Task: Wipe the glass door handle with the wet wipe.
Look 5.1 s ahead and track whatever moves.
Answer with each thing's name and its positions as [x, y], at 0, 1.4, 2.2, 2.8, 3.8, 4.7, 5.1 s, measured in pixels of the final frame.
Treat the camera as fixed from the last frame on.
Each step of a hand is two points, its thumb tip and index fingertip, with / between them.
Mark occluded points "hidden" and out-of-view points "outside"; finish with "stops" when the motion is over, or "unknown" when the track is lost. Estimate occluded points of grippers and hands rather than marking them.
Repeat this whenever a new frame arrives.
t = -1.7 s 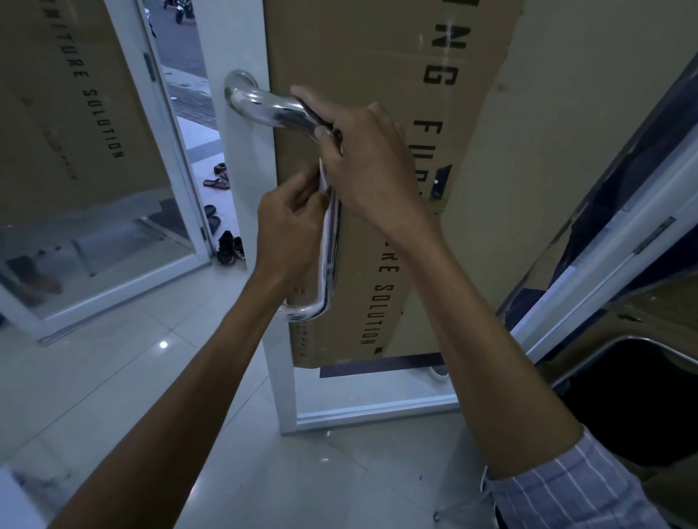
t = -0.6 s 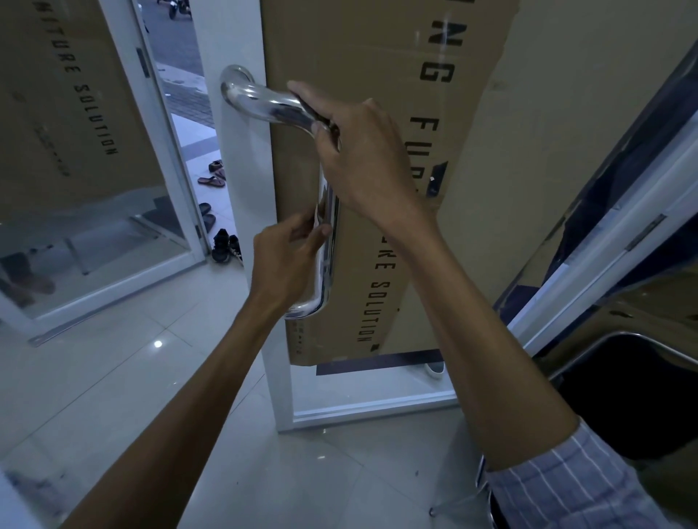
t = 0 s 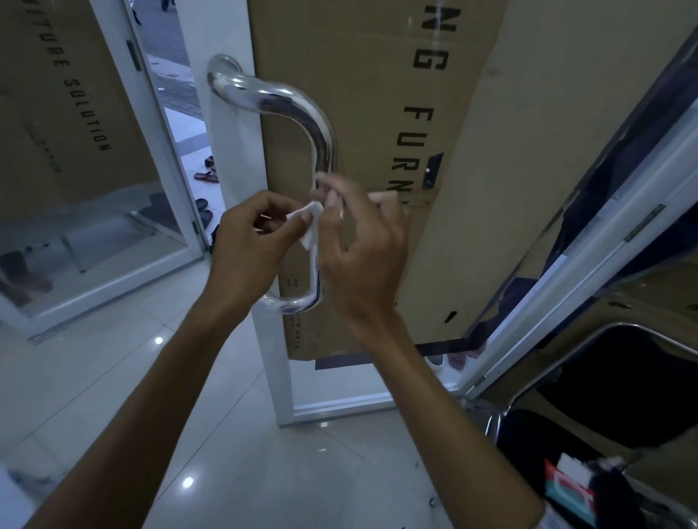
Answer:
white wet wipe: [309, 219] [320, 231] [320, 220] [320, 231] [318, 236] [319, 254] [318, 258]
left hand: [304, 209]/[301, 213] [316, 166]/[317, 167] [318, 168]/[320, 172] [316, 170]/[319, 172] [317, 173]/[321, 179] stops
right hand: [340, 193]/[331, 176] [299, 256]/[329, 231] [298, 253]/[327, 227] [297, 264]/[325, 236] [297, 265]/[326, 239] [295, 284]/[322, 256] [291, 284]/[321, 259]

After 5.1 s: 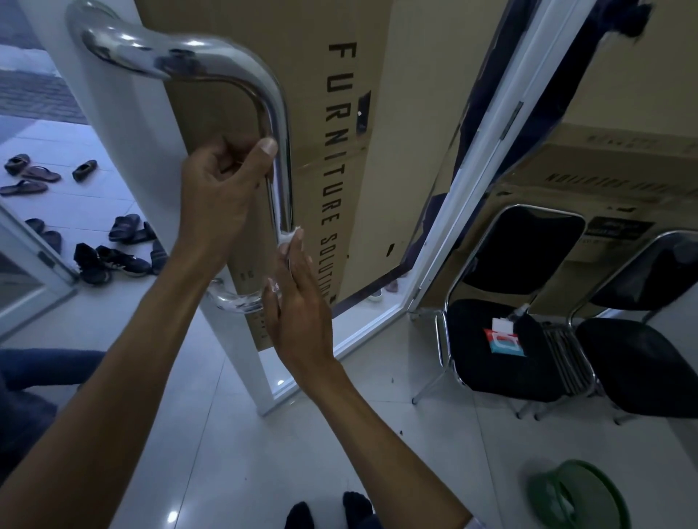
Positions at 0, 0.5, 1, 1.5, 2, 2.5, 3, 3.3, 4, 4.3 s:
white wet wipe: [287, 239] [286, 228] [288, 257] [286, 243] [284, 228] [257, 80] [212, 40] [259, 51] [295, 191] [296, 203]
left hand: [268, 145]/[269, 150] [269, 145]/[268, 150] [269, 144]/[269, 153] [268, 145]/[268, 153] [270, 145]/[268, 157] [225, 130]/[266, 159] [226, 143]/[266, 153] [245, 153]/[266, 156] [247, 185]/[265, 178] [250, 210]/[268, 201]
right hand: [270, 276]/[289, 239] [269, 266]/[286, 231] [273, 291]/[293, 256] [272, 281]/[291, 243] [273, 268]/[288, 231] [263, 149]/[277, 109] [241, 82]/[244, 33] [279, 99]/[290, 51] [292, 201]/[304, 177] [293, 216]/[303, 190]

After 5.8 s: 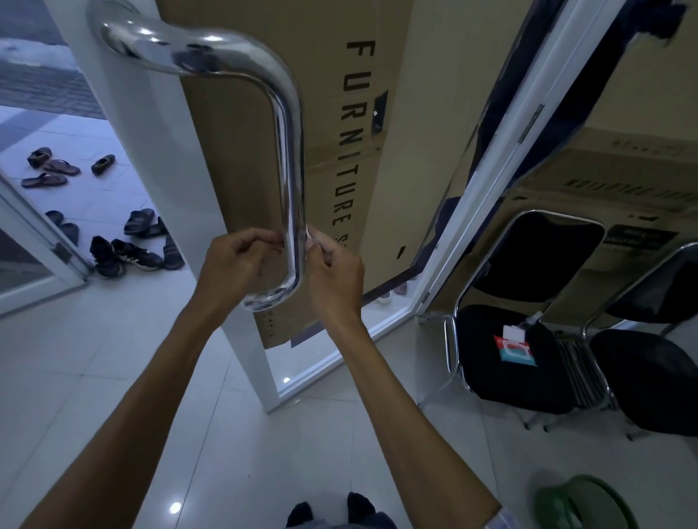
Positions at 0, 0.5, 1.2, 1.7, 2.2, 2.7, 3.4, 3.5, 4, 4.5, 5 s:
white wet wipe: [309, 236] [222, 28] outside [211, 30] [278, 138] [284, 180] [284, 195] [285, 208] [293, 270] [326, 279] [308, 269]
left hand: [264, 240]/[281, 238] [123, 90]/[150, 85] [116, 34]/[97, 14] [200, 72]/[162, 42] [203, 63]/[157, 35] [208, 61]/[165, 42] [202, 59]/[158, 39] [203, 62]/[160, 43] [204, 63]/[161, 42] [195, 163]/[189, 133] [315, 262]/[309, 262]
right hand: [312, 239]/[305, 222] [268, 85]/[253, 23] outside/[173, 52] [236, 33]/[228, 44] [302, 100]/[289, 139] [302, 176]/[298, 173] [305, 198]/[304, 185] [305, 212]/[305, 200] [295, 279]/[297, 272] [333, 277]/[325, 270] [321, 262]/[318, 243]

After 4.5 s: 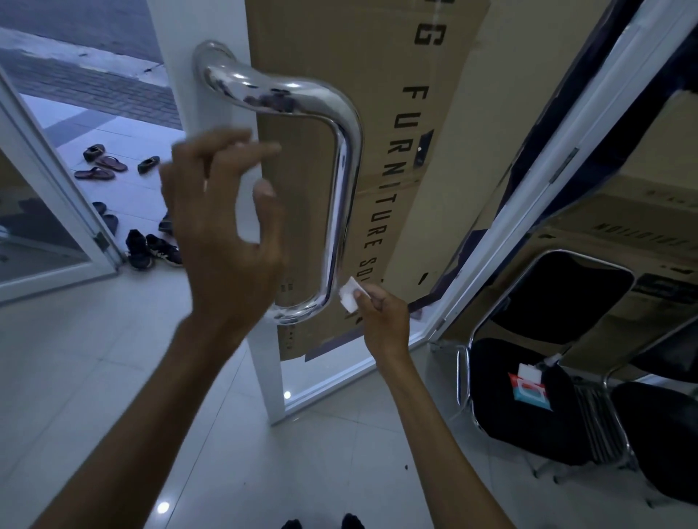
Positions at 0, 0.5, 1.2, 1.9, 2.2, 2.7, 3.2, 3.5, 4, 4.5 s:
white wet wipe: [351, 294] [339, 283] [330, 216] [327, 281] [327, 283] [310, 304] [313, 299] [292, 310] [283, 309] [271, 305]
left hand: [261, 181]/[260, 155] [347, 277]/[340, 277] [349, 235]/[331, 214] [339, 310]/[325, 276] [329, 311]/[326, 283] [302, 334]/[302, 316] [313, 335]/[309, 309] [296, 339]/[298, 307] [275, 338]/[272, 304] [266, 335]/[263, 301]
right hand: [359, 294]/[351, 286] [353, 278]/[351, 261] [371, 179]/[364, 172] [353, 182]/[347, 171] [349, 184]/[345, 173] stops

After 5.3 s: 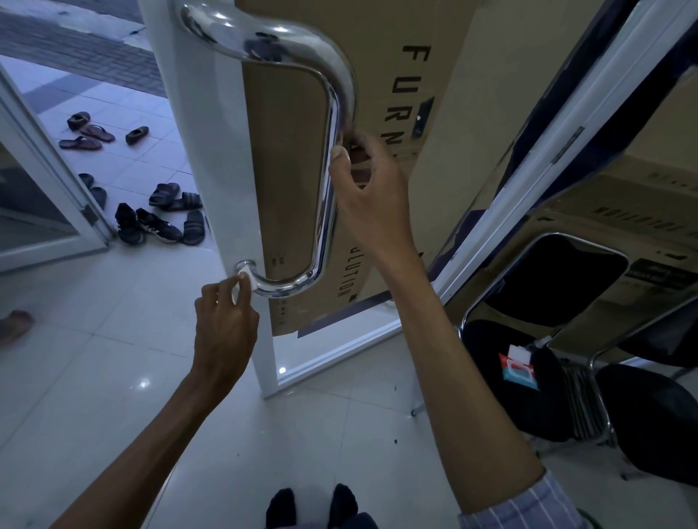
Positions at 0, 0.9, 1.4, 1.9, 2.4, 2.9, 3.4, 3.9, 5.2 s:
white wet wipe: [241, 284] [263, 277] [260, 274] [264, 284] hidden hidden hidden hidden hidden
left hand: [249, 308]/[239, 278] [254, 308]/[257, 274] [244, 304]/[248, 270] [248, 305]/[256, 282] [282, 299]/[288, 281] [310, 279]/[315, 270] [232, 303]/[242, 282] [278, 295]/[267, 294] [320, 196]/[319, 160]

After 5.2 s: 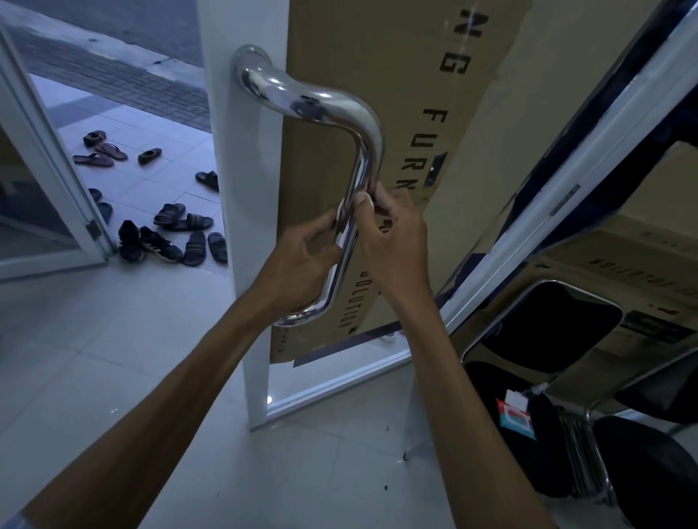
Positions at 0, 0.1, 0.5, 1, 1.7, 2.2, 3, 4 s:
white wet wipe: hidden hidden [348, 185] [353, 154] [258, 103] [252, 101] [400, 215] [363, 212]
left hand: [342, 238]/[343, 204] [341, 227]/[345, 193] [342, 210]/[352, 177] [347, 182]/[370, 161] [264, 127]/[273, 111] [249, 100]/[259, 109] [350, 226]/[346, 217] [345, 189]/[348, 184]
right hand: [367, 191]/[352, 191] [367, 190]/[354, 189] [368, 190]/[355, 187] [366, 192]/[355, 182] [368, 192]/[366, 178] [415, 216]/[404, 196] [406, 212]/[415, 194] [364, 221]/[380, 202]

